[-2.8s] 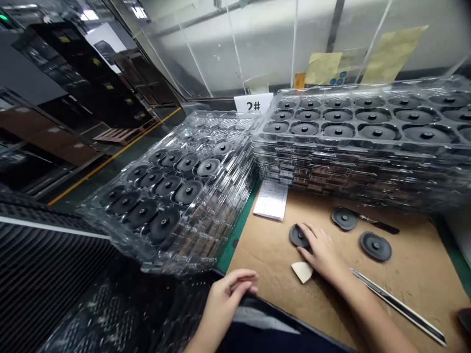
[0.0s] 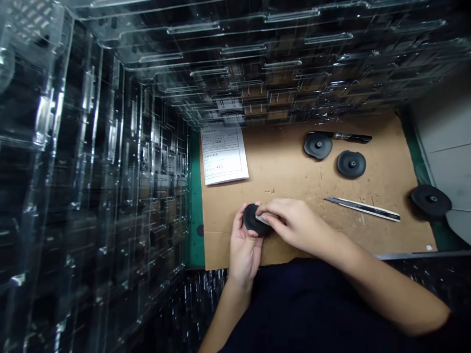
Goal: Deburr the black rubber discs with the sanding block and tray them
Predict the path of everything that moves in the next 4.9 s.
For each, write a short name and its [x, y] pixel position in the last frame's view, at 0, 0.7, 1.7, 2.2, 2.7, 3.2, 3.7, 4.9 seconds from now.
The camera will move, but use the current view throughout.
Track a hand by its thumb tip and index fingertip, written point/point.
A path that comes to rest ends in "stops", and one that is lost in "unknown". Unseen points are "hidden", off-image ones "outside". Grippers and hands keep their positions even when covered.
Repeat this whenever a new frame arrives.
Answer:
black rubber disc: [256, 219] [257, 218] [296, 263] [290, 253] [284, 245] [278, 237] [281, 235] [273, 243]
cream wedge-shaped sanding block: [263, 218] [287, 230] [298, 250] [306, 342] [282, 307] [301, 226] [318, 219] [293, 275]
left hand: [254, 225]/[244, 205] [254, 228]/[245, 202] [303, 267]/[283, 222] unknown
right hand: [260, 216]/[251, 217] [288, 226]/[280, 226] [323, 278]/[300, 275] [344, 319]/[315, 326] [324, 288]/[292, 288] [298, 233]/[293, 216] [316, 229]/[303, 213] [316, 283]/[293, 267]

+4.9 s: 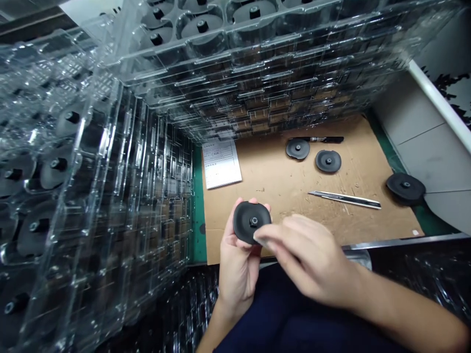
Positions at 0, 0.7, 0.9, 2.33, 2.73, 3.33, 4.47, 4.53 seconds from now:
black rubber disc: [252, 223] [248, 222] [258, 223] [267, 249] [267, 245] [261, 245] [269, 259] [270, 260]
cream wedge-shaped sanding block: [261, 238] [281, 227] [273, 208] [291, 221] [260, 228] [259, 214] [251, 262] [246, 247]
left hand: [255, 229]/[241, 205] [241, 232]/[238, 206] [251, 232]/[248, 208] [245, 257]/[266, 222] [256, 254]/[268, 223] [248, 261]/[260, 222] unknown
right hand: [277, 243]/[261, 232] [286, 222]/[278, 217] [280, 220]/[266, 203] [295, 220]/[284, 215] [277, 235]/[255, 234] [277, 220]/[260, 218] [275, 252]/[253, 253] [277, 249]/[254, 253]

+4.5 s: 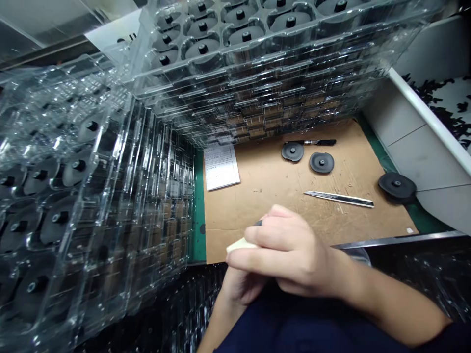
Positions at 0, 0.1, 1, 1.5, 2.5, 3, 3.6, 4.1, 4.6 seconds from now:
black rubber disc: [260, 249] [261, 249] [258, 244] [256, 240] [251, 237] [261, 244] [267, 253] [255, 249] [263, 240]
cream wedge-shaped sanding block: [240, 246] [236, 232] [260, 221] [271, 216] [250, 251] [277, 227] [265, 204] [270, 200] [270, 200]
right hand: [261, 237]/[243, 239] [263, 234]/[243, 238] [256, 245]/[237, 235] [286, 238]/[264, 230] [257, 260]/[236, 253] [279, 237]/[263, 229] [259, 207]/[248, 206] [280, 214]/[269, 213] [295, 230]/[284, 213]

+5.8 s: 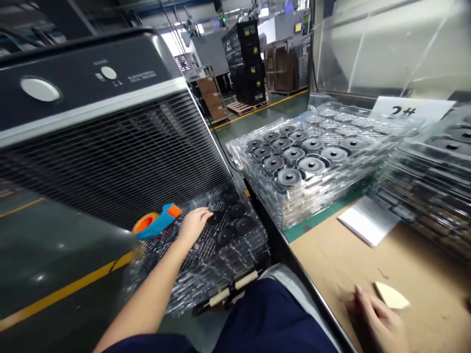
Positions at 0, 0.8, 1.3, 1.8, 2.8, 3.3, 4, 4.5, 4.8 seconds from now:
cream wedge-shaped sanding block: [391, 296] [391, 296] [391, 296] [391, 296] [391, 296] [391, 296] [384, 289] [381, 242] [389, 251]
black rubber disc: hidden hidden hidden outside [395, 315] [389, 287] [371, 247] [379, 263] [388, 270]
left hand: [214, 213]/[213, 208] [248, 236]/[255, 232] unknown
right hand: [353, 292]/[353, 306] [350, 278]/[344, 293] unknown

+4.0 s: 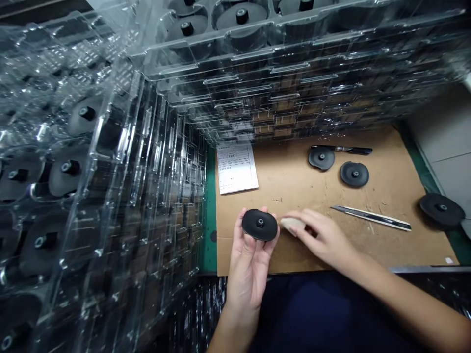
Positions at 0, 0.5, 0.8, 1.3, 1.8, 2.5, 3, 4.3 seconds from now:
cream wedge-shaped sanding block: [291, 226] [259, 225] [270, 227] [283, 266] [308, 226] [313, 225] [282, 222] [303, 228]
black rubber disc: [260, 225] [275, 245] [283, 242] [277, 228] [262, 221] [261, 220] [273, 226] [259, 221]
left hand: [250, 231]/[246, 210] [283, 247]/[273, 220] [284, 239]/[274, 215] [277, 233]/[264, 208] [253, 233]/[249, 202] [253, 231]/[244, 207] [274, 239]/[255, 212] [260, 231]/[240, 206]
right hand: [292, 227]/[283, 220] [289, 246]/[269, 238] [293, 243]/[274, 238] [303, 267]/[284, 258] [307, 237]/[299, 224] [317, 226]/[309, 217] [292, 227]/[286, 224] [305, 227]/[297, 223]

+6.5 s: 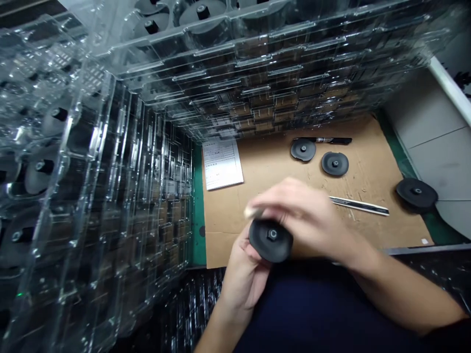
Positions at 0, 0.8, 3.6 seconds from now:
cream wedge-shaped sanding block: [252, 211] [291, 202] outside
black rubber disc: [271, 237] [258, 217] [275, 320]
left hand: [254, 245]/[264, 215] [251, 227]/[250, 203] [249, 329]/[264, 284]
right hand: [273, 211]/[254, 210] [287, 203]/[279, 196] outside

